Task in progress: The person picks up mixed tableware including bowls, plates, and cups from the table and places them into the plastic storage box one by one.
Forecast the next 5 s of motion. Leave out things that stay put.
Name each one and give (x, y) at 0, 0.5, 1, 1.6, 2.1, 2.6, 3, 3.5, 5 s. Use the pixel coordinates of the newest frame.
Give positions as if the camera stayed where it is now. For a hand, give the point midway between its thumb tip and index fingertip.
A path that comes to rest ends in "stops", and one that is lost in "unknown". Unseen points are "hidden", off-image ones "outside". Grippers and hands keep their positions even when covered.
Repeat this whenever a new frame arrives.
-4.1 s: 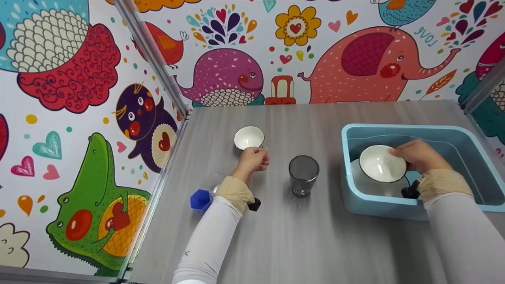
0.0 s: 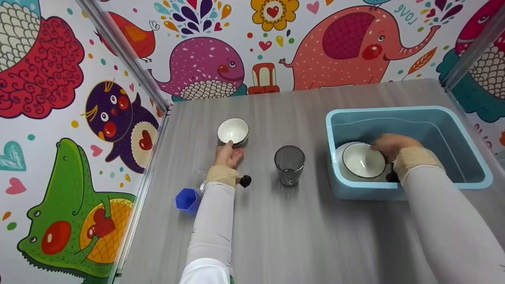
white bowl with scalloped rim: (233, 132) (233, 132) (233, 133) (233, 134) (236, 132) (240, 129) (248, 122) (258, 118) (288, 124)
right hand: (372, 154) (369, 150) (367, 151) (369, 145) (369, 140) (371, 134) (371, 127) (369, 123) (352, 124)

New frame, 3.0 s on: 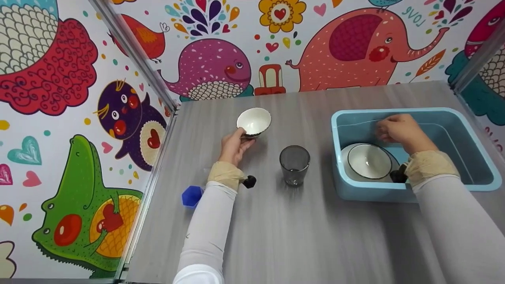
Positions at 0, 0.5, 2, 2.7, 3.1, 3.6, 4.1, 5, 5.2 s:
white bowl with scalloped rim: (254, 122) (264, 118) (293, 124) (310, 128) (318, 129) (324, 132) (329, 134) (337, 134) (340, 134)
left hand: (246, 135) (254, 131) (278, 134) (295, 136) (301, 137) (307, 140) (314, 142) stops
right hand: (377, 128) (375, 125) (357, 124) (346, 131) (342, 131) (339, 134) (342, 136) (349, 131) (351, 130)

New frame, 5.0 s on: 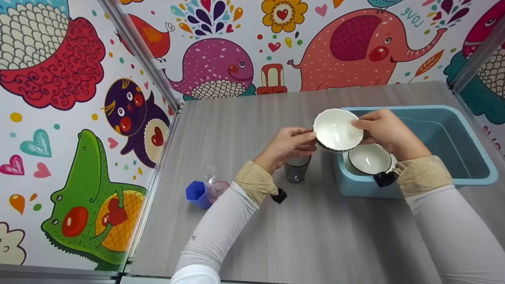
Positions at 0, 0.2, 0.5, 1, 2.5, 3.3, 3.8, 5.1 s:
white bowl with scalloped rim: (338, 130) (341, 130) (346, 130) (355, 132) (376, 134) (374, 144) (375, 148) (372, 155)
left hand: (316, 138) (314, 139) (310, 140) (301, 142) (297, 148) (291, 148) stops
right hand: (349, 127) (352, 126) (355, 124) (361, 123) (381, 120) (378, 130) (379, 135) (376, 142)

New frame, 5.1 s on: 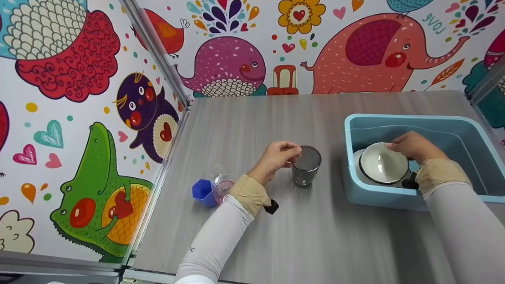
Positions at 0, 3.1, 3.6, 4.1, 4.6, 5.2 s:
white bowl with scalloped rim: (383, 163) (390, 158) (388, 174) stops
left hand: (301, 153) (306, 163) stops
right hand: (388, 150) (383, 151) (386, 144) (385, 135) (384, 127) (380, 124)

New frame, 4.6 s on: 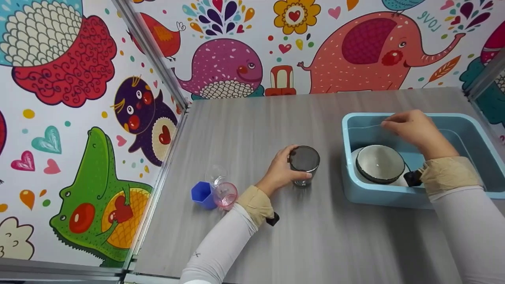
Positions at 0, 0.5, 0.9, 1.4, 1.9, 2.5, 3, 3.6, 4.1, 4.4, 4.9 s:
dark gray translucent tumbler: (304, 165) (304, 165) (305, 163) (308, 160) (313, 157) (320, 157) (321, 158) (325, 160) (326, 161) (328, 163) (332, 161)
left hand: (304, 164) (304, 164) (305, 162) (309, 158) (314, 154) (321, 154) (323, 155) (326, 157) (328, 160) stops
right hand: (382, 125) (377, 122) (370, 124) (361, 129) (353, 136) (339, 145) (330, 154) (328, 158) (328, 160) (329, 161) (333, 157)

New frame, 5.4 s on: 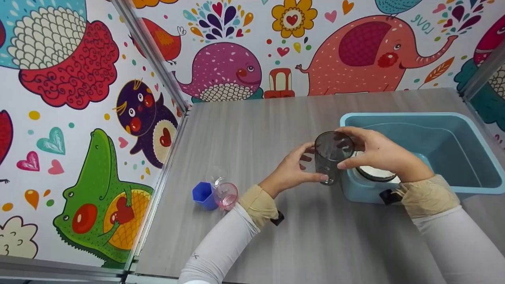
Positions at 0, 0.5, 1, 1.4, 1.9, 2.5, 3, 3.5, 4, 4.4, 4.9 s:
dark gray translucent tumbler: (333, 156) (340, 146) (356, 131) (366, 127) (384, 123) (406, 122) (420, 126) (424, 133) (424, 137) stops
left hand: (324, 164) (322, 166) (331, 174) (348, 177) (356, 182) stops
right hand: (335, 152) (344, 141) (365, 125) (375, 120) (390, 114) (414, 111) (428, 113) (432, 121) (432, 129) (431, 131) (433, 135)

